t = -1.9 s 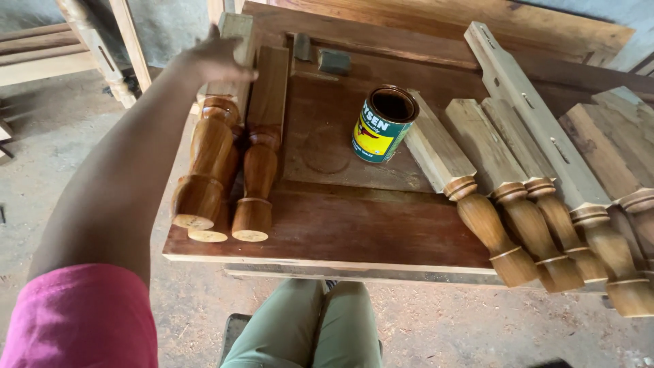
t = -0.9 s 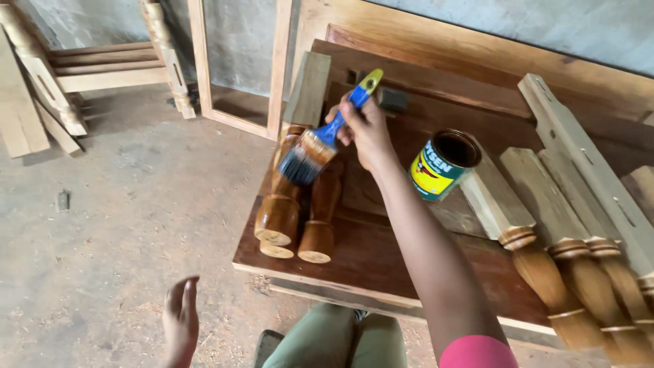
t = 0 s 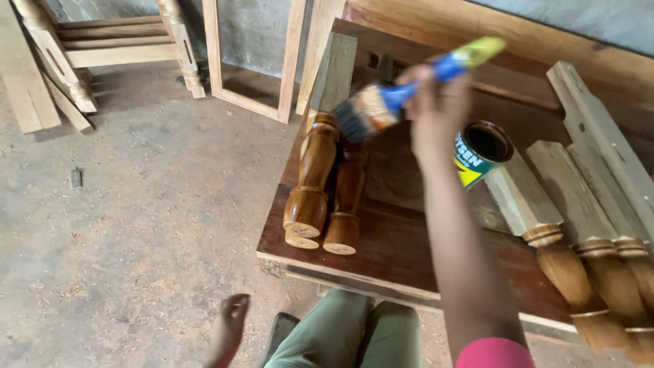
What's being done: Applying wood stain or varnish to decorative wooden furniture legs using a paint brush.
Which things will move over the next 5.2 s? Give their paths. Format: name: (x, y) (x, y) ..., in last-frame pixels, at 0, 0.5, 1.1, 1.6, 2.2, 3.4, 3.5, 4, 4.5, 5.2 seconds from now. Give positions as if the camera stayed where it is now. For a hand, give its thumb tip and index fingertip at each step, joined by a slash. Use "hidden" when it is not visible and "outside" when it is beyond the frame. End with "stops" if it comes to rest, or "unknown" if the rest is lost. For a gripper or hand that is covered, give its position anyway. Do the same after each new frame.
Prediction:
paint brush with blue and yellow handle: (409, 92) (316, 190) (318, 174) (362, 167) (490, 222) outside (581, 361) (559, 353) (557, 366) (518, 340)
varnished turned wooden leg: (542, 233) (542, 233) (542, 233) (542, 233) (542, 233) (542, 233) (542, 233) (532, 226) (512, 221) (519, 224)
left hand: (244, 300)/(244, 296) (289, 325)/(287, 321) (273, 340)/(271, 335) (275, 342)/(273, 336) (274, 342)/(274, 332) (485, 260)/(480, 235) (489, 246)/(479, 218) (531, 238)/(515, 214) (523, 221)/(498, 192) (521, 224)/(516, 182)
right hand: (426, 69)/(430, 68) (307, 187)/(329, 166) (311, 152)/(328, 134) (361, 136)/(381, 121) (508, 195)/(527, 190) (579, 349)/(596, 336) (562, 334)/(579, 325) (528, 328)/(562, 327) (527, 345)/(562, 345) (489, 322)/(518, 320)

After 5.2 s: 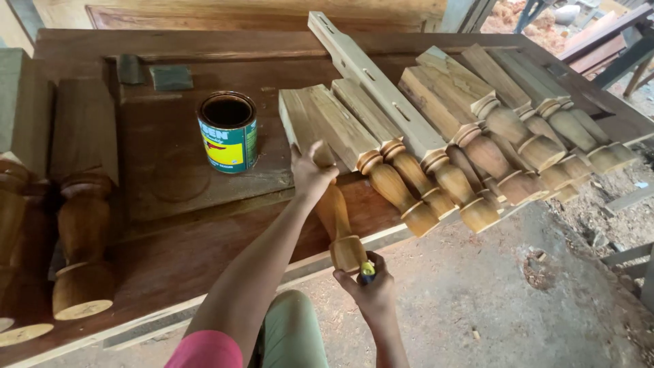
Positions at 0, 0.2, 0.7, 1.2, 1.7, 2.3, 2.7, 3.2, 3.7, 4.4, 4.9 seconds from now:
paint brush with blue and yellow handle: (367, 273) (361, 284) (342, 326) (278, 321) (238, 255) (194, 261) (192, 262) (189, 265) (262, 260) (462, 270) (482, 265)
varnished turned wooden leg: (321, 176) (320, 181) (324, 194) (204, 184) (151, 160) (84, 163) (87, 162) (94, 159) (80, 162) stops
left hand: (335, 172)/(317, 137) (335, 176)/(317, 146) (341, 194)/(324, 149) (222, 173)/(184, 128) (154, 139)/(112, 110) (24, 324)/outside (83, 302)/outside (87, 301)/outside (174, 336)/(101, 348) (272, 334)/(274, 318) (259, 306)/(262, 294)
right hand: (338, 272)/(363, 255) (333, 281)/(355, 258) (312, 320)/(349, 286) (248, 326)/(279, 273) (188, 278)/(226, 254) (90, 297)/(160, 260) (91, 297)/(160, 264) (81, 301)/(156, 264) (206, 270)/(236, 239) (454, 235)/(464, 232) (489, 224)/(500, 230)

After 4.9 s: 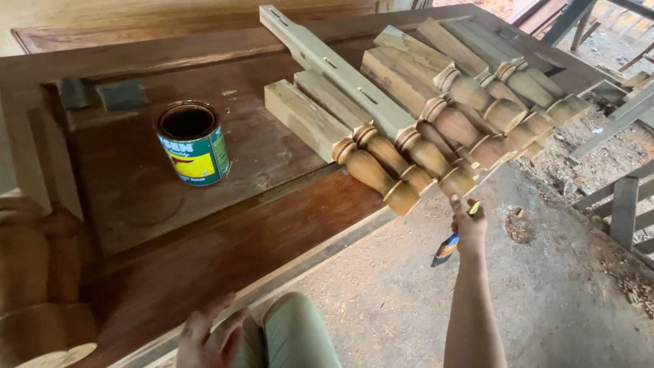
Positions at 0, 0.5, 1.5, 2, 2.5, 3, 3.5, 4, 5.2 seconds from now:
paint brush with blue and yellow handle: (455, 237) (453, 224) (500, 160) (531, 133) (524, 115) (449, 146) (429, 229) (419, 300) (295, 96)
pale turned wooden leg: (447, 79) (447, 79) (447, 79) (446, 82) (426, 67) (402, 78) (382, 124) (345, 175) (306, 200)
left hand: (242, 324)/(242, 312) (232, 295)/(231, 281) (235, 304)/(235, 284) (239, 310)/(239, 287) (237, 295)/(235, 278) (239, 277)/(233, 261) (346, 173)/(367, 185) (363, 237)/(346, 213) (329, 262)/(313, 236)
right hand: (454, 197)/(467, 200) (455, 190)/(457, 190) (471, 154)/(504, 151) (490, 126)/(531, 122) (460, 101)/(488, 91) (396, 126)/(418, 101) (384, 209)/(381, 186) (362, 295)/(387, 267) (294, 95)/(307, 72)

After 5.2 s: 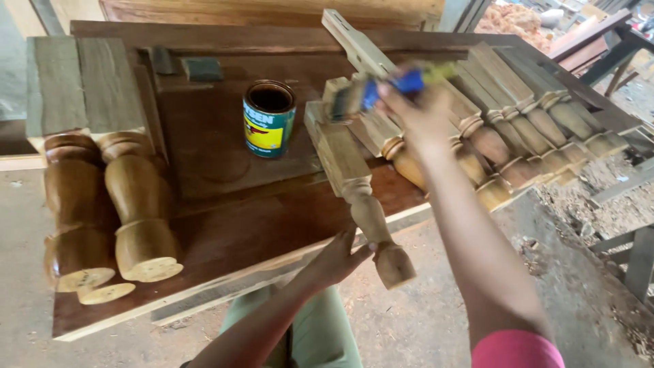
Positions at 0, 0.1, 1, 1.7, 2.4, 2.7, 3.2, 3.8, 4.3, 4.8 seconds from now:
paint brush with blue and yellow handle: (386, 89) (359, 69) (280, 73) (289, 71) (281, 48) (281, 52) (306, 80) (310, 84) (310, 82) (298, 65)
pale turned wooden leg: (356, 188) (359, 188) (367, 193) (367, 194) (374, 193) (374, 196) (367, 195) (368, 196) (368, 196) (376, 195)
left hand: (375, 246)/(359, 221) (366, 234)/(351, 231) (342, 174)/(351, 164) (349, 177)/(358, 165) (349, 177)/(359, 163) (350, 178)/(360, 164) (348, 178)/(357, 163) (350, 178)/(352, 167) (349, 177)/(353, 166) (350, 178)/(358, 164)
right hand: (386, 88)/(403, 70) (359, 64)/(369, 47) (274, 78)/(275, 65) (284, 71)/(284, 64) (273, 45)/(279, 31) (277, 51)/(277, 37) (316, 73)/(320, 65) (325, 80)/(331, 76) (324, 77)/(331, 71) (301, 62)/(301, 49)

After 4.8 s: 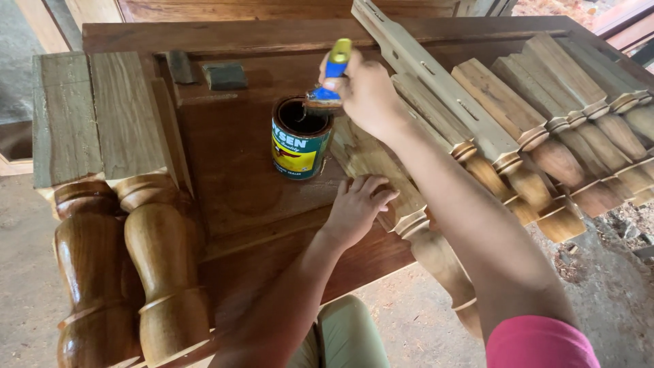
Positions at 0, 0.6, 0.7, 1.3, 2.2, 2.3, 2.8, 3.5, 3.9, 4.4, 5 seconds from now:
paint brush with blue and yellow handle: (329, 84) (341, 80) (351, 77) (325, 84) (331, 88) (331, 88) (388, 82) (551, 271) (514, 266) (504, 251) (520, 255)
pale turned wooden leg: (411, 223) (410, 221) (411, 221) (410, 224) (404, 219) (404, 219) (406, 218) (396, 211) stops
left hand: (385, 208)/(394, 192) (386, 206)/(395, 191) (386, 206)/(395, 191) (387, 208)/(395, 193) (386, 203)/(385, 195) (385, 203)/(385, 195) (382, 203)/(390, 190) (377, 209)/(385, 193) (376, 209)/(385, 195) (375, 210)/(386, 193) (374, 220)/(384, 190)
right hand: (333, 80)/(334, 65) (343, 80)/(350, 63) (349, 76)/(352, 61) (331, 75)/(331, 61) (351, 80)/(356, 73) (352, 79)/(356, 74) (427, 90)/(421, 90) (589, 271)/(595, 265) (526, 263)/(541, 259) (513, 248)/(532, 246) (534, 252)/(545, 247)

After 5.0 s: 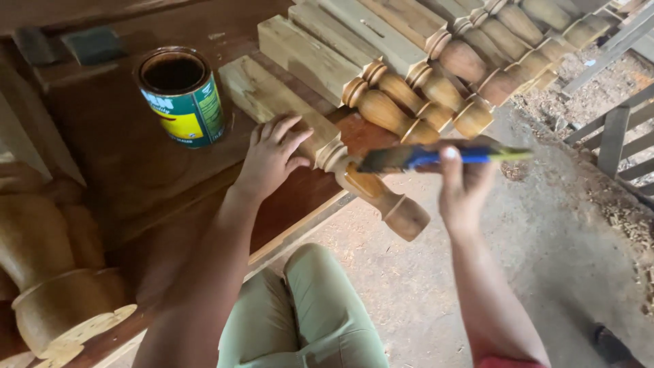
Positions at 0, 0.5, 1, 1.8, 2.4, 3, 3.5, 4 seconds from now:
paint brush with blue and yellow handle: (437, 157) (469, 183) (473, 186) (468, 167) (404, 170) (434, 182) (419, 195) (527, 224)
pale turned wooden leg: (329, 153) (321, 158) (333, 164) (341, 165) (338, 167) (349, 168) (351, 167) (347, 162)
left hand: (310, 164)/(310, 131) (287, 132)/(316, 112) (304, 136)/(325, 121) (307, 145)/(320, 125) (305, 146)/(323, 122) (311, 148)/(343, 127) (346, 152)/(345, 128) (342, 139)/(336, 128)
right hand: (447, 150)/(458, 143) (491, 171)/(498, 169) (503, 177)/(508, 170) (484, 157)/(495, 151) (399, 167)/(410, 158) (438, 182)/(449, 174) (416, 200)/(431, 189) (556, 219)/(564, 203)

